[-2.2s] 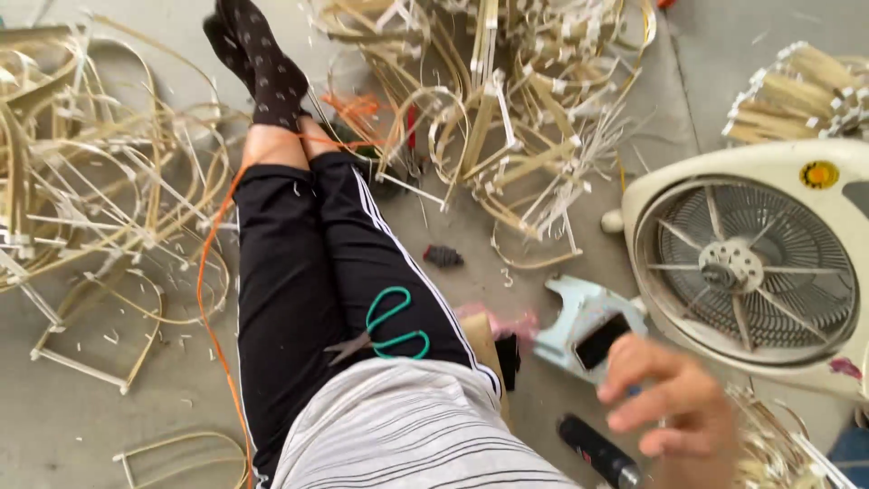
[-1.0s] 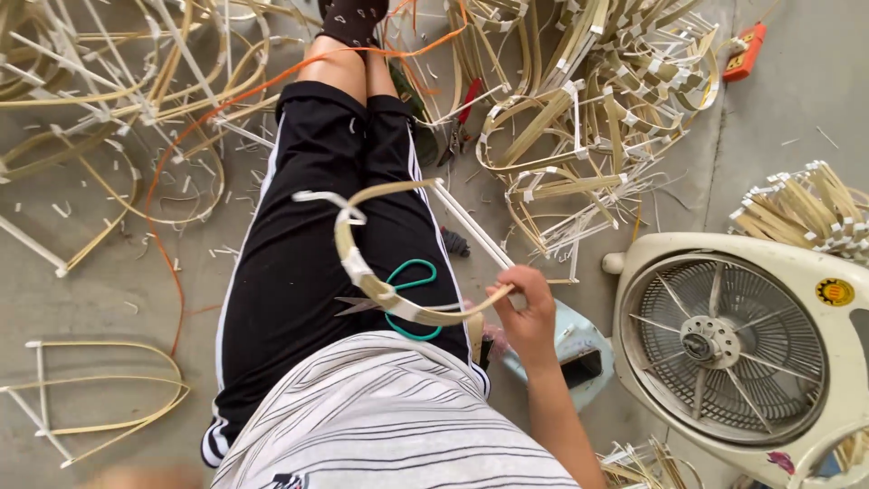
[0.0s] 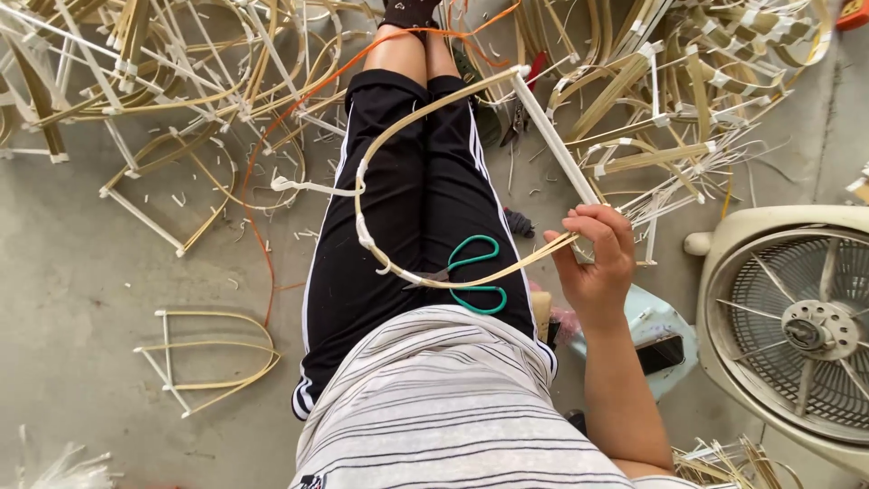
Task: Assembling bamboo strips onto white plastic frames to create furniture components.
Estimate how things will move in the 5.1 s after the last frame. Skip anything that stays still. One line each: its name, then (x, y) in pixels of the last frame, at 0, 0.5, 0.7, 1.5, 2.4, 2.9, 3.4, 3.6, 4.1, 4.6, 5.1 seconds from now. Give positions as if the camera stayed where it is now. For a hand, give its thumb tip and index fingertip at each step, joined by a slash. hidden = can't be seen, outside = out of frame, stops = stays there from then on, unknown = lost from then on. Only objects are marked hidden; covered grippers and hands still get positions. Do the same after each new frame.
U-shaped bamboo frame with white crossbar: (468, 183) (431, 178) (430, 146) (357, 99) (405, 205) (402, 203) (429, 187) (434, 191) (423, 178) (444, 216) (438, 220)
right hand: (545, 233)/(568, 223) (530, 195)/(561, 174) (501, 248)/(502, 177) outside/(269, 483) (467, 220)/(460, 205) (471, 257)/(466, 218) (487, 263)/(475, 221) (425, 227)/(416, 217) (377, 258)/(371, 258) (376, 226)/(391, 241) (392, 247)/(395, 236)

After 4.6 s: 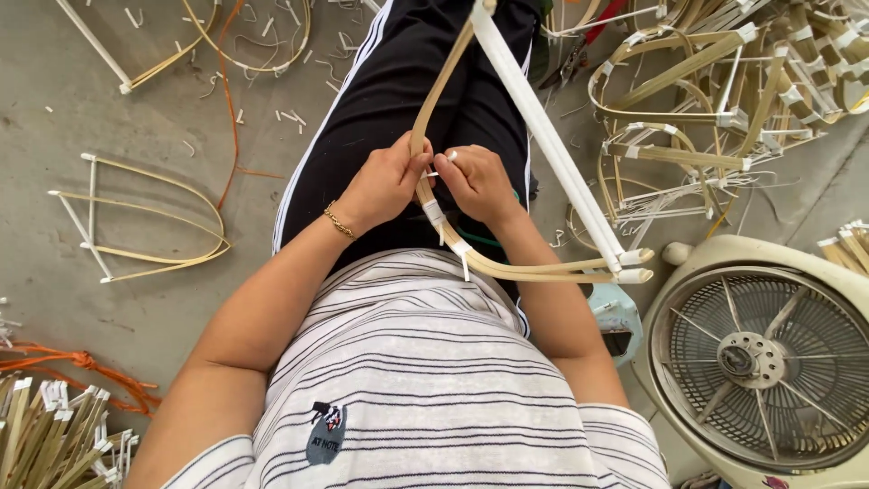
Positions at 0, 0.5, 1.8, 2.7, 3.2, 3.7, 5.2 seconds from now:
U-shaped bamboo frame with white crossbar: (516, 170) (514, 172) (545, 189) (545, 204) (512, 220) (546, 189) (492, 124)
left hand: (428, 152)/(428, 155) (422, 132)/(422, 115) (438, 143)/(421, 160) (442, 148)/(423, 158) (424, 137)/(417, 153) (433, 143)/(422, 165) (372, 102)/(387, 105)
right hand: (440, 156)/(446, 177) (453, 184)/(458, 174) (414, 206)/(424, 201) (425, 200)/(426, 196) (440, 198)/(452, 203) (420, 265)/(451, 224) (468, 183)/(470, 185)

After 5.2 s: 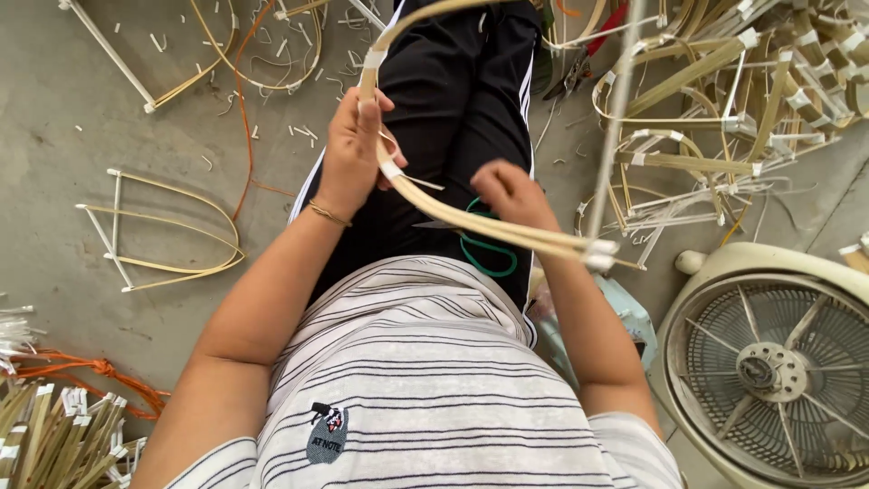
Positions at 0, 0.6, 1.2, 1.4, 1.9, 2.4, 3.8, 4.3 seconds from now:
green-handled scissors: (478, 235) (456, 240) (477, 275) (475, 257) (426, 265) (431, 266) (452, 217) (462, 168)
U-shaped bamboo frame with white crossbar: (496, 129) (342, 156) (361, 166) (367, 163) (377, 161) (374, 167) (383, 158) (468, 112)
left hand: (380, 109)/(394, 112) (389, 112)/(405, 111) (419, 131)/(428, 135) (417, 129)/(427, 134) (410, 124)/(417, 128) (402, 122)/(411, 124) (408, 126)/(417, 133) (410, 136)/(426, 135)
right hand: (473, 189)/(475, 191) (482, 260)/(462, 220) (500, 292)/(481, 237) (491, 266)/(480, 228) (435, 281)/(436, 232) (434, 279)/(437, 231) (443, 216)/(459, 192) (462, 174)/(473, 141)

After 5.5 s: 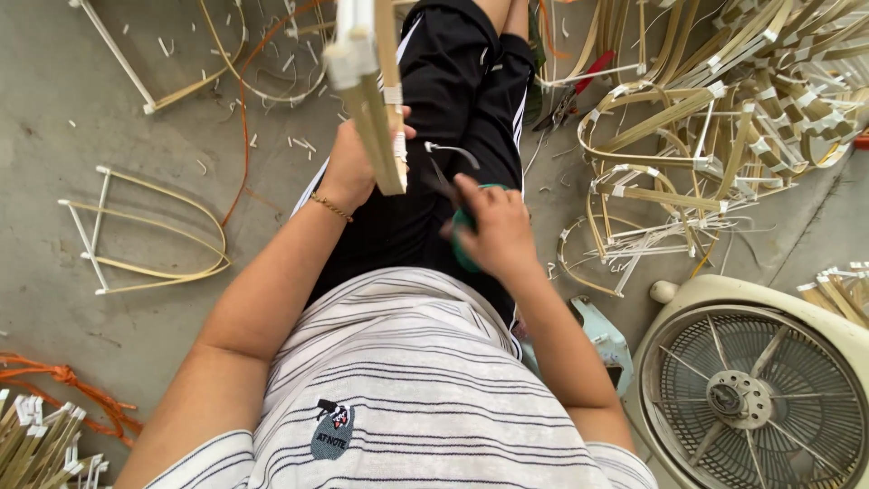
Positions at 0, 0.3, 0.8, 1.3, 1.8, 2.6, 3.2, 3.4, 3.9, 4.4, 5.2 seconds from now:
U-shaped bamboo frame with white crossbar: (373, 95) (436, 86) (542, 156) (523, 168) (468, 166) hidden hidden hidden hidden hidden hidden
U-shaped bamboo frame with white crossbar: hidden hidden hidden hidden hidden (679, 200) (655, 201) (653, 212) (656, 130) (509, 156) (452, 250)
U-shaped bamboo frame with double white crossbar: hidden hidden hidden hidden hidden (673, 138) (671, 135) (652, 138) (646, 72) stops
left hand: (402, 122)/(415, 118) (373, 136)/(377, 123) (420, 195)/(417, 162) (417, 199)/(432, 157) (380, 106)/(387, 86) (437, 134)/(436, 71) (440, 135)/(441, 78) (443, 131)/(447, 93) (463, 151)/(464, 131) (447, 118)/(462, 105) (443, 156)/(442, 177)
right hand: (456, 224)/(464, 176) (442, 245)/(460, 172) (553, 198)/(546, 167) (529, 209)/(529, 181) (498, 250)/(501, 218) (613, 208)/(628, 200) (631, 209)/(623, 203) (653, 235)/(641, 221) (615, 227)/(605, 217) (542, 260)/(536, 244) (489, 212)/(480, 188)

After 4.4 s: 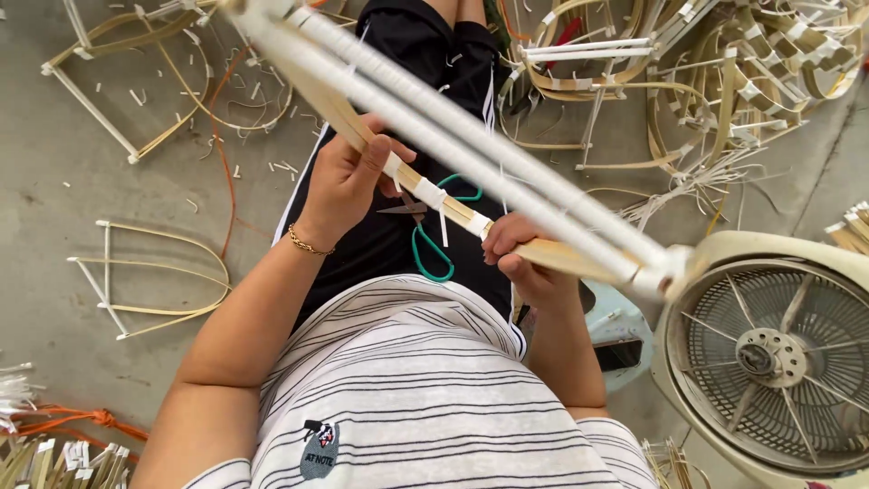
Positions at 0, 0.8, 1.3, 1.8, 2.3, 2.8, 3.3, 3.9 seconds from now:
U-shaped bamboo frame with white crossbar: (455, 170) (424, 268) (508, 213) (503, 197) (466, 185) (474, 225) (508, 211) (516, 240)
left hand: (387, 144)/(403, 125) (401, 176)/(407, 194) (414, 187)/(416, 208) (400, 183)/(408, 194) (401, 182)/(411, 199) (394, 159)/(405, 166) (404, 165)/(404, 166) (389, 173)/(392, 167)
right hand: (503, 269)/(499, 251) (447, 228)/(434, 206) (390, 241)/(391, 229) (396, 174)/(409, 178) (414, 173)/(413, 179) (419, 209)/(425, 215) (391, 252)/(414, 241) (416, 217)/(434, 233)

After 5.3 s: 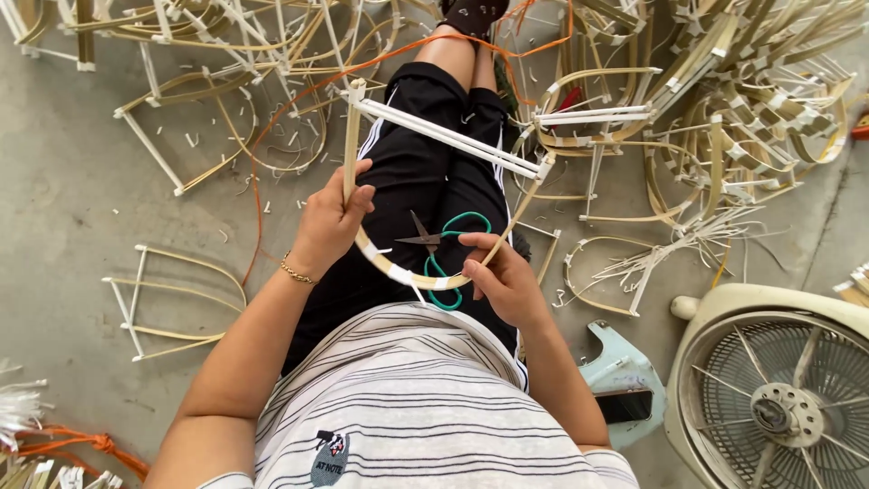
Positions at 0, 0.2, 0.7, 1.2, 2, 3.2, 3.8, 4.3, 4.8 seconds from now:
green-handled scissors: (445, 251) (445, 251) (433, 241) (436, 255) (440, 275) (462, 292) (455, 304) (429, 264) (429, 264)
U-shaped bamboo frame with white crossbar: (437, 190) (417, 162) (410, 181) (418, 173) (440, 168) (352, 283) (281, 294) (376, 108) hidden
left hand: (368, 186)/(367, 165) (357, 181)/(362, 173) (361, 184)/(379, 180) (353, 169)/(376, 166) (370, 175)/(393, 179) (322, 182)/(336, 180) (260, 169)/(293, 156) (291, 136)/(307, 139) (346, 117)/(303, 76)
right hand: (470, 266)/(464, 240) (478, 251)/(477, 211) (441, 264)/(442, 211) (480, 250)/(485, 235) (436, 288)/(438, 254) (453, 311)/(442, 271) (432, 310)/(434, 284) (444, 247)/(440, 209) (517, 235)/(515, 218)

